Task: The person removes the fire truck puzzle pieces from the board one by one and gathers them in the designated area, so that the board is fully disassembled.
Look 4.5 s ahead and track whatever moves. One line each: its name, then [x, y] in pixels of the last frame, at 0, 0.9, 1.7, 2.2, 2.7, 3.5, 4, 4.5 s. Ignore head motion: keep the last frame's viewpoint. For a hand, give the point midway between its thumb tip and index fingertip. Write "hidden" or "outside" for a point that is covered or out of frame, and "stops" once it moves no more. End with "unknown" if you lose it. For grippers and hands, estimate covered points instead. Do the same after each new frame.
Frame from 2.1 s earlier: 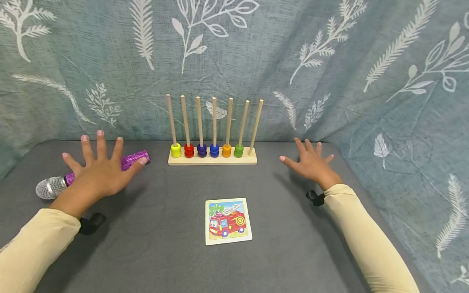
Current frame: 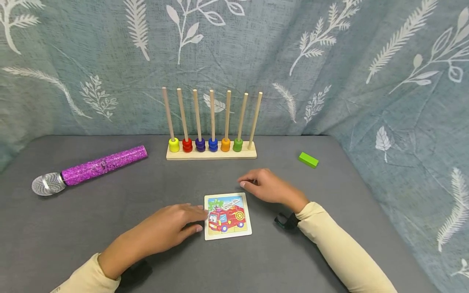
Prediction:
puzzle corner piece with green tree: [215, 204] [215, 204] [215, 204] [212, 205] [212, 205] [213, 203] [216, 200] [231, 191]
left hand: [199, 221] [208, 231] stops
right hand: [230, 182] [212, 193] [208, 194] [204, 200] [204, 198] [205, 197] [207, 191] [221, 182]

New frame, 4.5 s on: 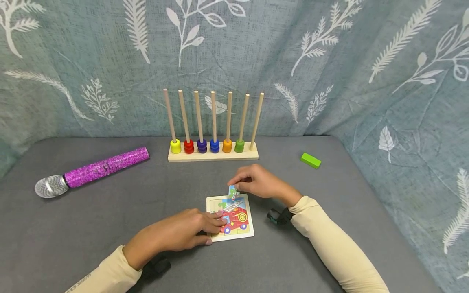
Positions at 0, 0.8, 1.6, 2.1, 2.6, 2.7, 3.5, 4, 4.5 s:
puzzle corner piece with green tree: [233, 192] [249, 178] [257, 179] stops
right hand: [223, 183] [241, 171] [245, 173] [246, 172] [234, 177] [232, 179] [217, 201] stops

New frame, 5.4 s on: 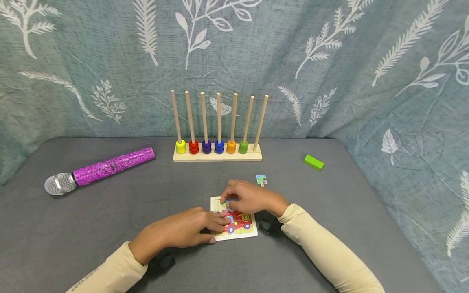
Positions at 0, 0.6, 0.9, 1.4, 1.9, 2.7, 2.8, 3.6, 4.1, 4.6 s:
puzzle edge piece with sky and green tab: [228, 205] [228, 204] [229, 202] [230, 202] [231, 201] [233, 196] [233, 195] [243, 192] [254, 186] [264, 182]
right hand: [217, 202] [218, 201] [218, 200] [218, 199] [221, 198] [224, 193] [224, 192] [231, 187] [243, 180] [253, 176]

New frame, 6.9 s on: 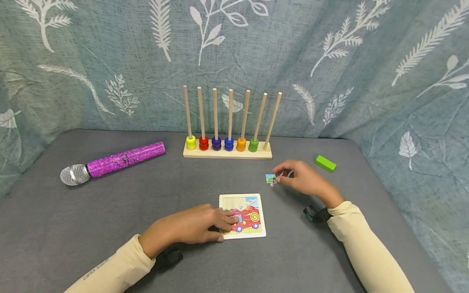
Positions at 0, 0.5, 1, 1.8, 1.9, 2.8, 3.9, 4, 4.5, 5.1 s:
right hand: [264, 175] [255, 187] [247, 196] [241, 198] [241, 198] [240, 204] [239, 197] [239, 196] [240, 197] [244, 193]

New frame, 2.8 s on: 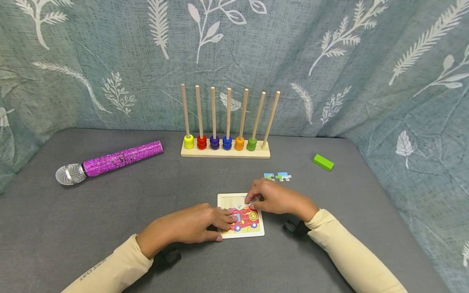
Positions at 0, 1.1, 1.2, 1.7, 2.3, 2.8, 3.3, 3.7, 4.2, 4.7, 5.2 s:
puzzle corner piece with ladder and red tab: [251, 202] [250, 200] [250, 200] [250, 200] [255, 199] [264, 196] [278, 192] [290, 183] [295, 178] stops
right hand: [238, 203] [237, 196] [238, 195] [238, 196] [243, 192] [252, 189] [265, 184] [278, 176] [283, 172] stops

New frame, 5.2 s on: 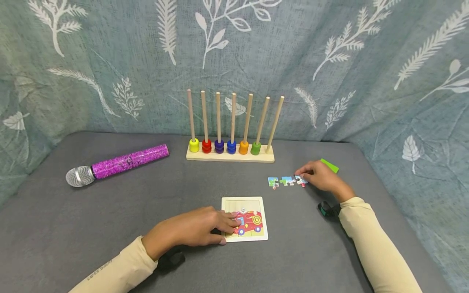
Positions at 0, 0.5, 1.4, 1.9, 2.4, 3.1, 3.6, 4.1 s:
left hand: [224, 234] [224, 234] [216, 207] [218, 214] stops
right hand: [288, 174] [288, 172] [272, 174] [258, 183] [247, 196] [235, 202] [230, 206] [226, 208]

